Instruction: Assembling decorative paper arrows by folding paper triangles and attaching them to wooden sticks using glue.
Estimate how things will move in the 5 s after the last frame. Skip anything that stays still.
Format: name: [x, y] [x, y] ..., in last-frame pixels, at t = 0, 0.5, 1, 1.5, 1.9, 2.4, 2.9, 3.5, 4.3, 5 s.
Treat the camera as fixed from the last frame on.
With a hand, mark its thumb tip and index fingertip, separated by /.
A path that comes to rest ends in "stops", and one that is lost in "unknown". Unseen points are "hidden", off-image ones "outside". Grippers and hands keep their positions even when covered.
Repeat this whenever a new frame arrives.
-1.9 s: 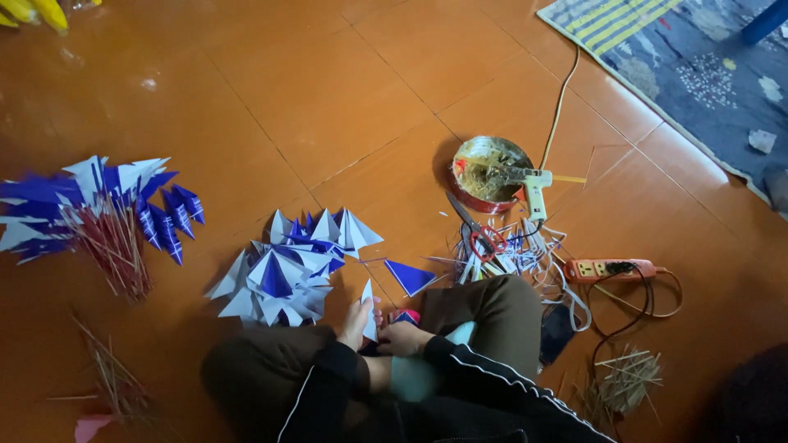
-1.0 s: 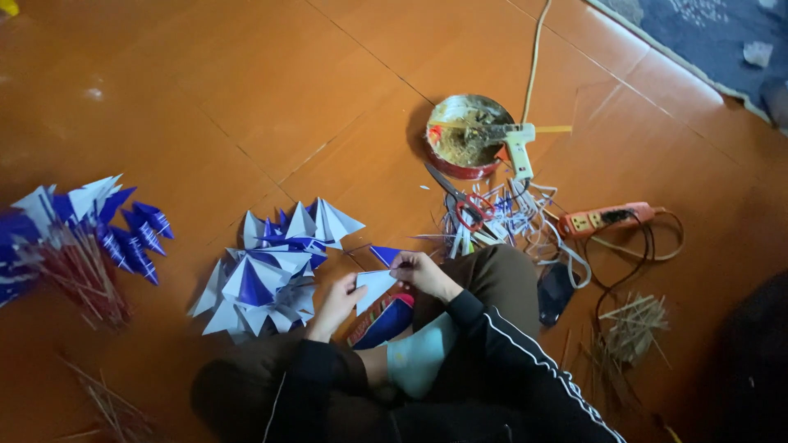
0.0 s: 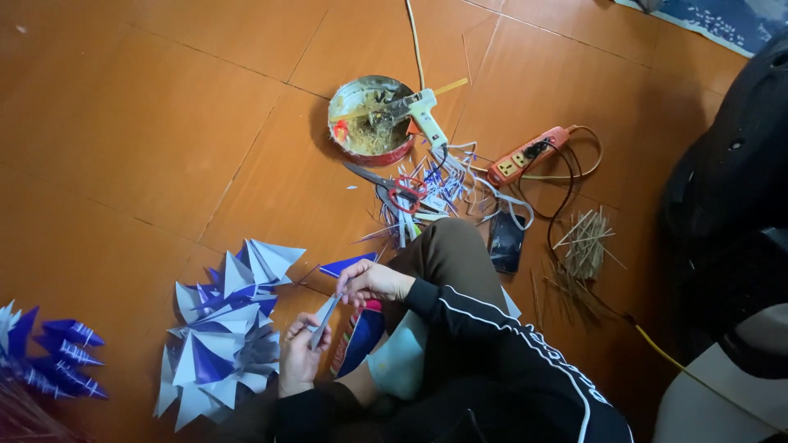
white paper triangle: [324, 319] [346, 336] [338, 324] [342, 322] [348, 319] [342, 313] [346, 303] [346, 303] [320, 284] [316, 284]
red-handled scissors: [390, 186] [390, 186] [390, 186] [390, 186] [390, 186] [390, 186] [390, 186] [390, 186] [393, 172] [367, 196]
left hand: [313, 329]/[317, 323] [346, 314]/[361, 314] [339, 311]/[352, 312] [338, 303]/[353, 306] [339, 298]/[352, 306] [337, 293]/[351, 307] [346, 295]/[359, 309] [344, 302]/[343, 299] [314, 288]/[316, 287] [308, 285]/[308, 285]
right hand: [345, 293]/[340, 294] [358, 307]/[348, 313] [329, 304]/[335, 309] [333, 287]/[340, 299] [341, 288]/[345, 295] [328, 287]/[336, 294] [339, 268]/[340, 271] [340, 272]/[348, 278] [411, 184]/[402, 167] [381, 208]/[379, 194]

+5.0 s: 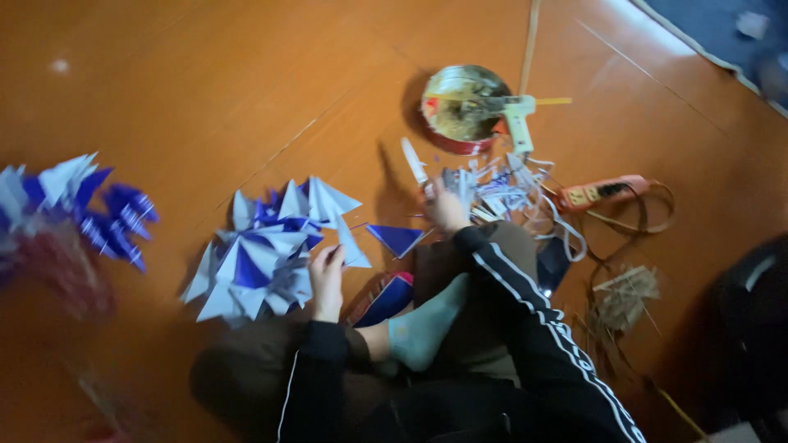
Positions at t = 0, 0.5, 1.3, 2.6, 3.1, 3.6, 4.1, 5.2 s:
red-handled scissors: [422, 182] [387, 242] [368, 265] [371, 266] [370, 266] [374, 263] [376, 266] [423, 182]
left hand: [344, 245]/[342, 246] [330, 240]/[328, 238] [342, 248]/[341, 247] [347, 245]/[342, 242] [354, 246]/[345, 241] [357, 243]/[345, 235] [344, 239]/[332, 227] [364, 248]/[358, 248]
right hand: [429, 198]/[431, 184] [376, 260]/[378, 259] [370, 279]/[370, 278] [370, 274]/[367, 278] [364, 276]/[370, 280] [377, 280]/[372, 273] [368, 279]/[365, 266] [423, 202]/[427, 186]

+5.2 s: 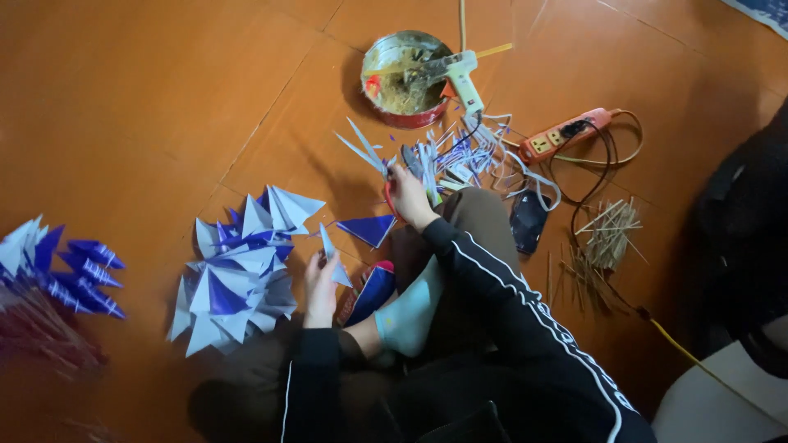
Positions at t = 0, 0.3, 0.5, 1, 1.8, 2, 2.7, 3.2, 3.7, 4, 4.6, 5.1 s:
white paper triangle: [334, 258] [338, 254] [346, 270] [313, 273] [301, 280] stops
blue paper triangle: [368, 229] [368, 229] [368, 229] [368, 229] [356, 240] [356, 239] [347, 250] [329, 254] [349, 273] [343, 270] [328, 254] [323, 250]
red-handled scissors: [382, 169] [358, 200] [353, 213] [373, 192] [379, 178] stops
left hand: [337, 248]/[332, 249] [341, 247]/[329, 248] [353, 254]/[347, 250] [325, 274]/[308, 259] [355, 239]/[352, 236] [360, 240]/[355, 240] [325, 227]/[335, 223] [306, 229]/[318, 230] [346, 250]/[353, 249] [346, 253]/[353, 254] [322, 249]/[322, 239] [325, 246]/[316, 228]
right hand: [388, 189]/[388, 171] [348, 221]/[351, 207] [345, 237]/[347, 222] [380, 203]/[381, 195] [367, 242]/[362, 226] [366, 244]/[364, 229] [342, 242]/[343, 244] [339, 262]/[344, 245] [341, 244]/[344, 243] [342, 240]/[345, 241] [344, 231]/[344, 228] [349, 229]/[346, 226]

